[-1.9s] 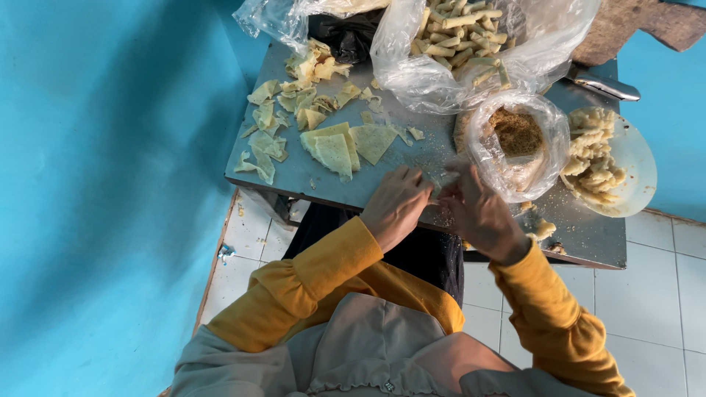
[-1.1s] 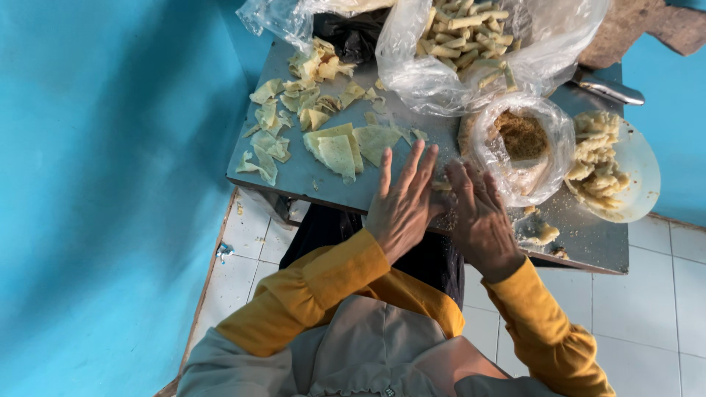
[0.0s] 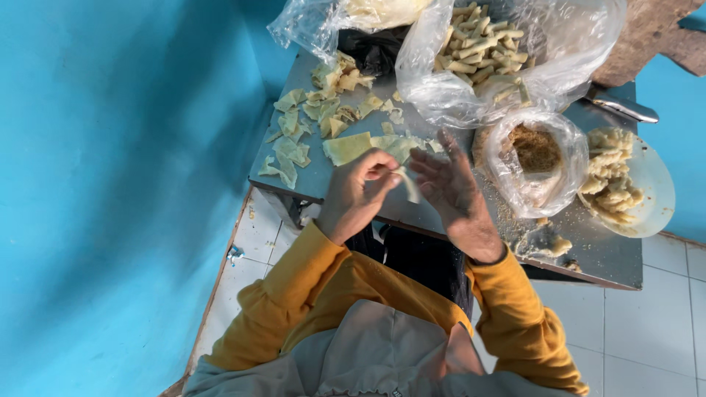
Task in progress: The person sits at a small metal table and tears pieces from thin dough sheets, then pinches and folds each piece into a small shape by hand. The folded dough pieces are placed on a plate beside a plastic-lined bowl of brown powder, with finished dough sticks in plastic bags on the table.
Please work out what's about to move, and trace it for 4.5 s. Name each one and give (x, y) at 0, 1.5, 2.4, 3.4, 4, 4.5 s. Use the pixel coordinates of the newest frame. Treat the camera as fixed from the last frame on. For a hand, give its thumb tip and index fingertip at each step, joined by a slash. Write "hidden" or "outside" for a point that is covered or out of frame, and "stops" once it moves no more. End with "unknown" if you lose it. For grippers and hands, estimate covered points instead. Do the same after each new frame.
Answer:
thin triangular dough wrapper: (407, 182) (457, 218) (447, 216) (446, 213) (444, 214) (437, 211)
left hand: (399, 175)/(397, 166) (453, 204)/(457, 199) (429, 236)/(435, 220) (427, 235)/(432, 222) (423, 217)/(412, 206) (418, 210)/(412, 207)
right hand: (429, 183)/(447, 134) (474, 217)/(499, 164) (448, 239)/(442, 191) (538, 157)/(535, 133) (548, 151)/(570, 129) (458, 220)/(447, 206)

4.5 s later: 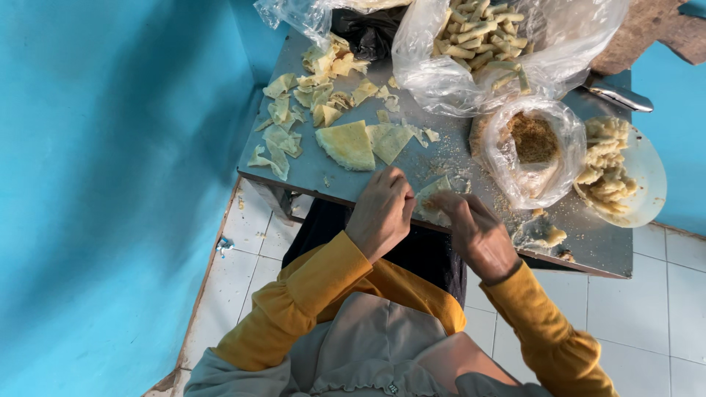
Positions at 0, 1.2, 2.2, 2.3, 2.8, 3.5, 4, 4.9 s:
thin triangular dough wrapper: (432, 202) (444, 186) (445, 184) (446, 182) (442, 189) hidden hidden hidden
thin triangular dough wrapper: (389, 140) (389, 140) (389, 140) (389, 140) (389, 140) (389, 140) (380, 142) (451, 197)
left hand: (413, 200)/(407, 197) (425, 202)/(434, 192) (426, 205)/(431, 194) (423, 199)/(431, 188) (428, 215)/(425, 198) (354, 149)/(344, 114) (355, 152)/(349, 119) (450, 181)/(446, 173)
right hand: (454, 210)/(443, 196) (443, 198)/(448, 173) (448, 204)/(456, 179) (449, 197)/(454, 171) (451, 201)/(454, 174) (491, 120)/(504, 78) (388, 140)/(376, 105) (467, 203)/(464, 155)

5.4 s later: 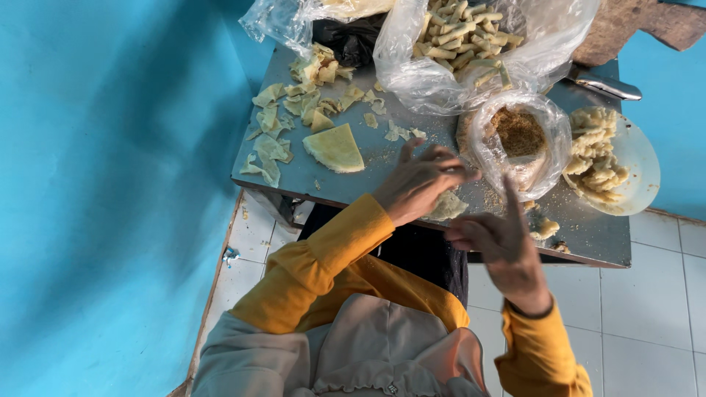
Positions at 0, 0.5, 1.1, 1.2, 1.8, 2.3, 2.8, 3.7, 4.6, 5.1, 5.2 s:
thin triangular dough wrapper: (446, 205) (437, 205) (438, 204) (438, 203) (440, 205) (440, 203) (438, 203) (440, 203) (440, 204) (439, 186) (436, 190)
left hand: (447, 184)/(479, 174) (418, 229)/(424, 216) (420, 227)/(423, 216) (420, 227)/(424, 216) (423, 228)/(427, 216) (420, 229)/(423, 219) (414, 214)/(405, 203) (423, 207)/(416, 204) (425, 219)/(435, 207) (425, 211)/(431, 201) (427, 217)/(431, 205)
right hand: (471, 227)/(506, 178) (565, 276)/(542, 236) (514, 228)/(486, 214) (493, 215)/(456, 195) (469, 203)/(438, 182) (525, 137)/(518, 122) (519, 141)/(533, 125) (466, 199)/(465, 187) (441, 226)/(444, 196) (444, 195)/(443, 172) (446, 200)/(446, 182)

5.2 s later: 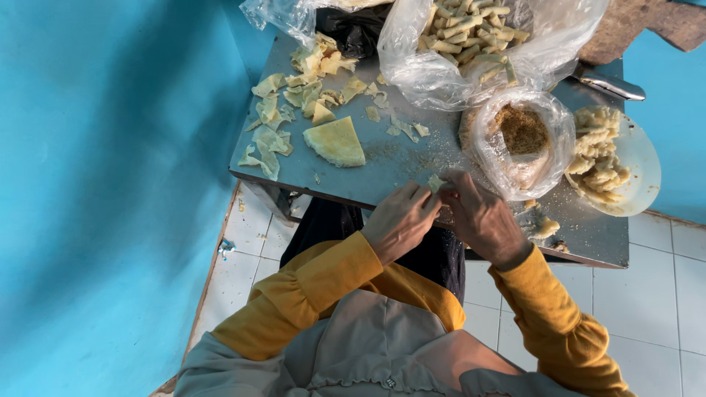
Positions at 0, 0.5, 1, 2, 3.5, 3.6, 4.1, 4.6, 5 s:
thin triangular dough wrapper: (437, 186) (435, 195) (437, 192) (435, 172) hidden hidden hidden hidden hidden
stack of wedge-shaped dough sheets: (336, 141) (336, 141) (336, 141) (348, 143) (482, 137) (461, 161) (424, 202) (413, 199) (414, 204)
left hand: (426, 214)/(431, 201) (434, 191)/(429, 187) (425, 193)/(425, 185) (338, 156)/(340, 119) (351, 190)/(353, 174) (358, 193)/(363, 177) (404, 196)/(409, 196) (405, 207)/(401, 201) (410, 213)/(403, 211)
right hand: (447, 197)/(447, 179) (449, 195)/(448, 165) (450, 186)/(452, 164) (440, 173)/(449, 124) (477, 143)/(486, 113) (475, 159)/(482, 129) (439, 199)/(457, 154) (424, 215)/(453, 180) (428, 221)/(455, 187)

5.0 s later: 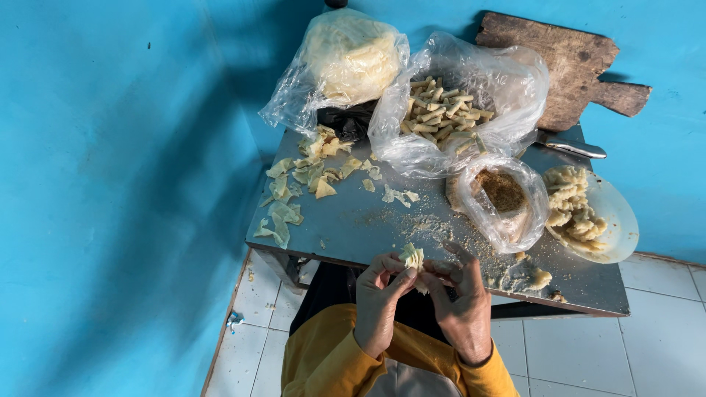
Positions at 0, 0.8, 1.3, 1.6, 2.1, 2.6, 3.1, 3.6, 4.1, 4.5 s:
stack of wedge-shaped dough sheets: (413, 262) (426, 278) (363, 224) (351, 220) stops
thin triangular dough wrapper: hidden hidden (492, 226) (426, 242) (428, 251) stops
left hand: (411, 272)/(404, 270) (420, 277)/(409, 265) (354, 224)/(344, 214) (402, 261)/(404, 245) (414, 282)/(414, 268) stops
right hand: (429, 278)/(449, 245) (445, 270)/(462, 237) (491, 242)/(520, 215) (442, 263)/(434, 245) (547, 327)/(529, 287) (479, 266)/(444, 242) (454, 244)/(439, 231) (468, 254)/(442, 253) (446, 248)/(424, 226) (465, 266)/(442, 261)

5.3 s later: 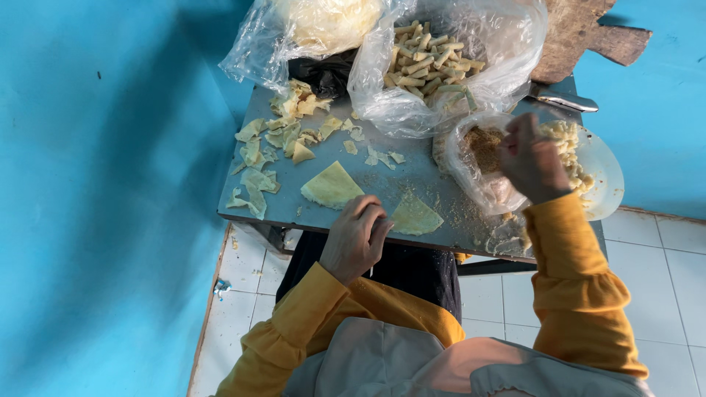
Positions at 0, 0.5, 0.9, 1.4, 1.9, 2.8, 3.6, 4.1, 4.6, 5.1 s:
thin triangular dough wrapper: (415, 215) (404, 216) (415, 213) (419, 211) (416, 210) (411, 211) (415, 204) (411, 189) hidden hidden
left hand: (390, 222)/(381, 218) (393, 226)/(383, 219) (396, 219)/(387, 219) (405, 234)/(418, 217) (405, 227)/(409, 221) (405, 207)/(402, 205) (399, 219)/(401, 204) (417, 187)/(390, 145) (322, 190)/(320, 159) (337, 185)/(325, 160)
right hand: (504, 142)/(513, 127) (411, 220)/(409, 206) (447, 210)/(445, 197) (440, 212)/(442, 189) (432, 221)/(428, 189) (421, 208)/(420, 172) (425, 205)/(422, 176) (429, 199)/(418, 160) (397, 149)/(390, 111) (351, 183)/(353, 143)

